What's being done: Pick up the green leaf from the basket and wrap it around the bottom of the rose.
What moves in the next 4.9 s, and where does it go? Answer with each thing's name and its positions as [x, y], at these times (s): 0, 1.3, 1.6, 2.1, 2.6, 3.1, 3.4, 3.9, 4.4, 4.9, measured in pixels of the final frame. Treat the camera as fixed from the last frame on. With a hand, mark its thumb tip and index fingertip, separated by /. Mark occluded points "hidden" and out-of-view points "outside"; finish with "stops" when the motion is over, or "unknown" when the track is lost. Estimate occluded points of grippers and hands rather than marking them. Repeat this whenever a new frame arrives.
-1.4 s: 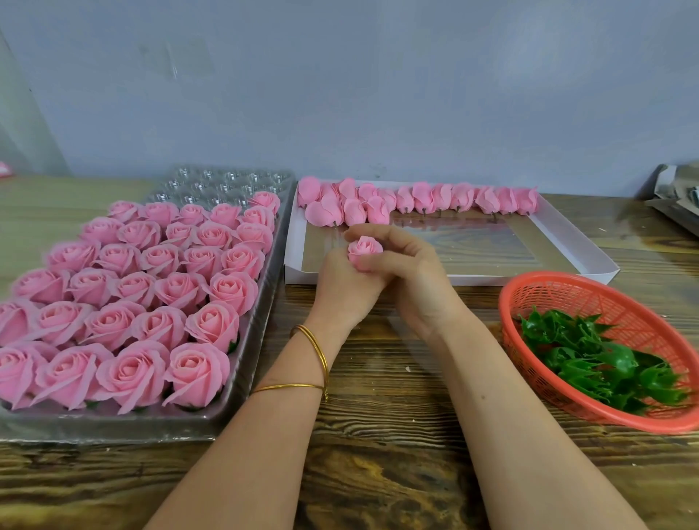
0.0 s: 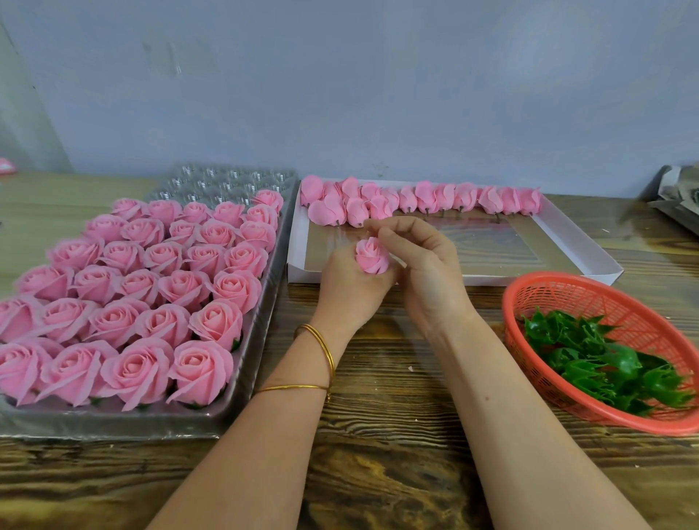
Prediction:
pink soap rose: [371, 255] [372, 259] [386, 271] [387, 261] [387, 260] [386, 267] [392, 273] [397, 263] [393, 263] [393, 269]
left hand: [400, 258]/[396, 255] [393, 263]/[398, 270] [396, 277]/[402, 284] [398, 253]/[408, 262] [373, 294]/[365, 287] [420, 278]/[416, 268] [427, 292]/[428, 267] [425, 295]/[422, 272] [414, 290]/[416, 271] [418, 296]/[416, 279]
right hand: [376, 238]/[374, 231] [364, 248]/[355, 236] [382, 214]/[360, 238] [352, 243]/[346, 247] [345, 266]/[348, 250] [385, 226]/[366, 234] [378, 234]/[368, 242] [361, 262]/[360, 250] [363, 278]/[355, 253] [387, 217]/[367, 242]

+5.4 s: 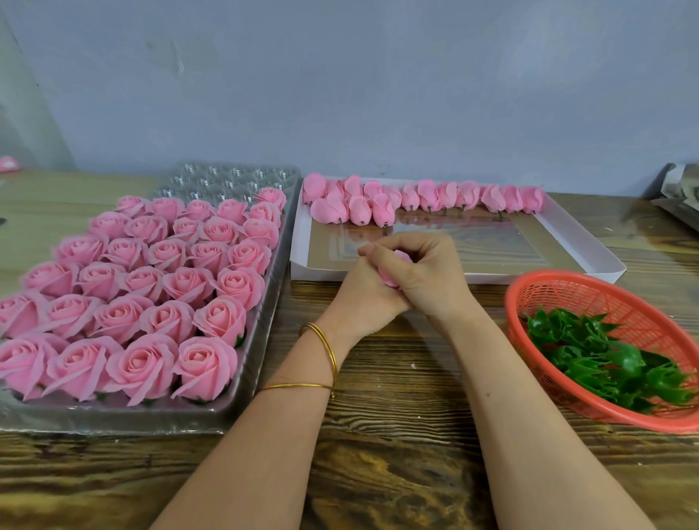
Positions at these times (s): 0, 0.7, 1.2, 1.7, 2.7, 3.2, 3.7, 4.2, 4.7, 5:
pink soap rose: [394, 268] [387, 257] [384, 260] [386, 269] [383, 254] [392, 263] [394, 276] [398, 265] stops
left hand: [413, 286]/[411, 280] [406, 269]/[413, 271] [409, 276]/[411, 267] [415, 280]/[421, 269] [402, 270]/[399, 268] [416, 287]/[417, 278] [424, 301]/[422, 283] [433, 307]/[432, 285] [424, 300]/[424, 290] [422, 306]/[416, 286]
right hand: [368, 251]/[364, 254] [359, 263]/[358, 248] [380, 250]/[360, 241] [376, 255]/[369, 247] [362, 267]/[362, 244] [390, 215]/[372, 236] [370, 246]/[362, 251] [361, 282]/[350, 259] [394, 222]/[368, 232] [387, 226]/[360, 256]

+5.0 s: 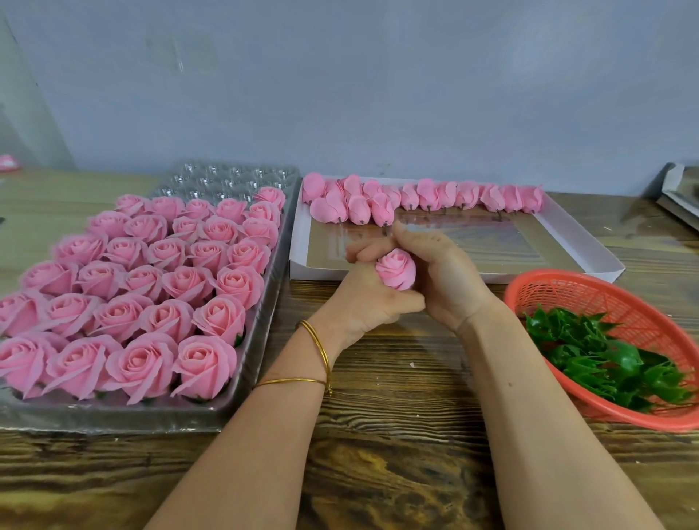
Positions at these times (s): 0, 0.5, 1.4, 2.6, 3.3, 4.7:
pink soap rose: [395, 269] [391, 265] [391, 266] [403, 281] [399, 277] [381, 260]
left hand: [421, 305]/[415, 285] [419, 302]/[419, 286] [416, 298]/[421, 272] [418, 311]/[423, 294] [424, 310]/[411, 301] [406, 297]/[398, 277]
right hand: [386, 225]/[359, 256] [392, 212]/[343, 245] [385, 230]/[352, 250] [380, 254]/[365, 253] [383, 243]/[372, 247] [390, 210]/[341, 244]

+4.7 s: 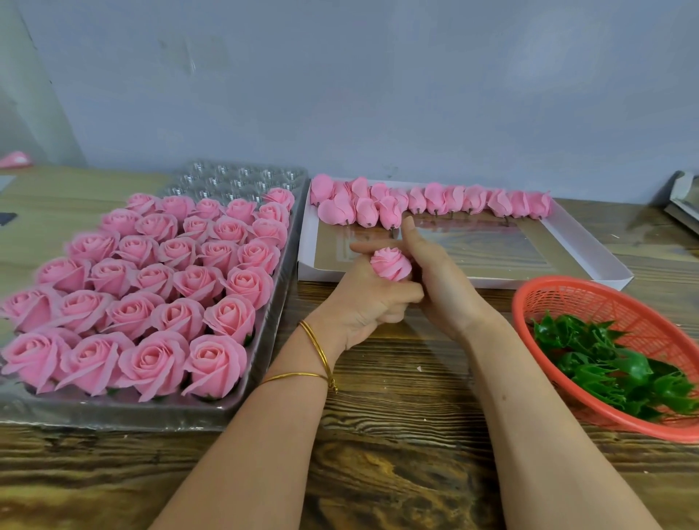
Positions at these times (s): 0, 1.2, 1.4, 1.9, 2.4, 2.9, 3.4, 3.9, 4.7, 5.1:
pink soap rose: [390, 263] [396, 264] [395, 263] [383, 258] [365, 251] [353, 243] [363, 244] [369, 246] [365, 242] [365, 254]
left hand: [414, 301]/[406, 280] [409, 265]/[420, 269] [404, 266]/[417, 269] [393, 263]/[403, 268] [397, 256]/[396, 248] [389, 250]/[365, 247] [402, 251]/[382, 246] [409, 248]/[393, 249] [403, 231]/[372, 192] [386, 232]/[386, 218]
right hand: [401, 214]/[351, 247] [366, 249]/[363, 265] [367, 246]/[367, 268] [357, 255]/[355, 237] [382, 248]/[365, 232] [382, 281]/[362, 255] [375, 275]/[354, 256] [375, 274]/[355, 250] [376, 262]/[363, 243] [377, 277]/[354, 245]

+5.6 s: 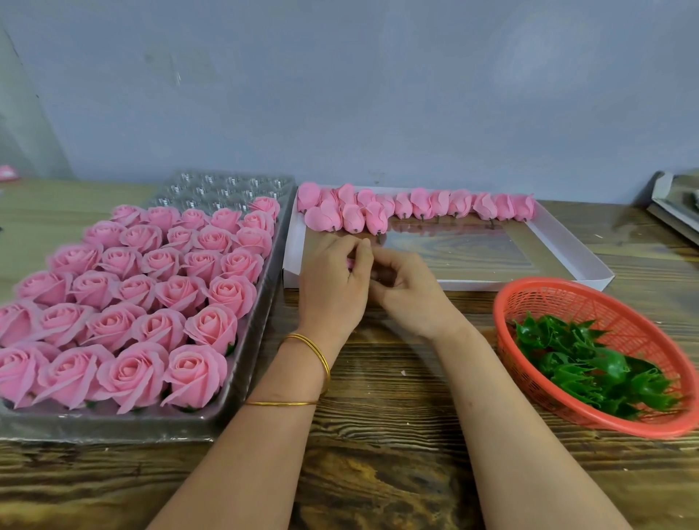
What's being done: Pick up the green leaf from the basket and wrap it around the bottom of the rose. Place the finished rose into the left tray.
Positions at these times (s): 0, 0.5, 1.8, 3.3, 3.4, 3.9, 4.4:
left hand: [361, 241]/[363, 262] [356, 245]/[363, 247] [280, 105]/[279, 127] unknown
right hand: [358, 278]/[342, 264] [355, 277]/[353, 254] [374, 268]/[366, 249] [368, 273]/[359, 262] stops

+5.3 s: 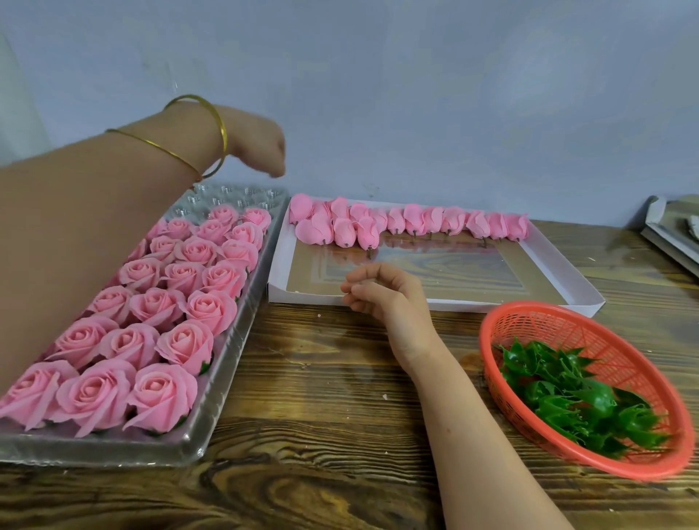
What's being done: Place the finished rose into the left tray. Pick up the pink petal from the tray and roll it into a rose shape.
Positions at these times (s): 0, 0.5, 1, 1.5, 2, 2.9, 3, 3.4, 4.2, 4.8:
pink rosebud with loose petals: [368, 235] [368, 235] [368, 235] [368, 235] [368, 235] [375, 221] [379, 214] [370, 216] [355, 252] [352, 258]
left hand: [277, 171]/[275, 163] [387, 147]/[390, 150] [348, 240]/[352, 242] [336, 244]/[339, 245] [331, 245]/[335, 246] [336, 248]/[338, 249] [336, 249]/[340, 250] [339, 243]/[345, 242] [383, 259]/[389, 254] [380, 260]/[389, 258]
right hand: [351, 293]/[346, 283] [351, 291]/[348, 283] [377, 271]/[371, 264] [388, 222]/[390, 229] [355, 225]/[365, 234] [371, 222]/[382, 232] [376, 205]/[381, 225] [370, 231]/[372, 242] [358, 270]/[372, 250] [359, 278]/[370, 248]

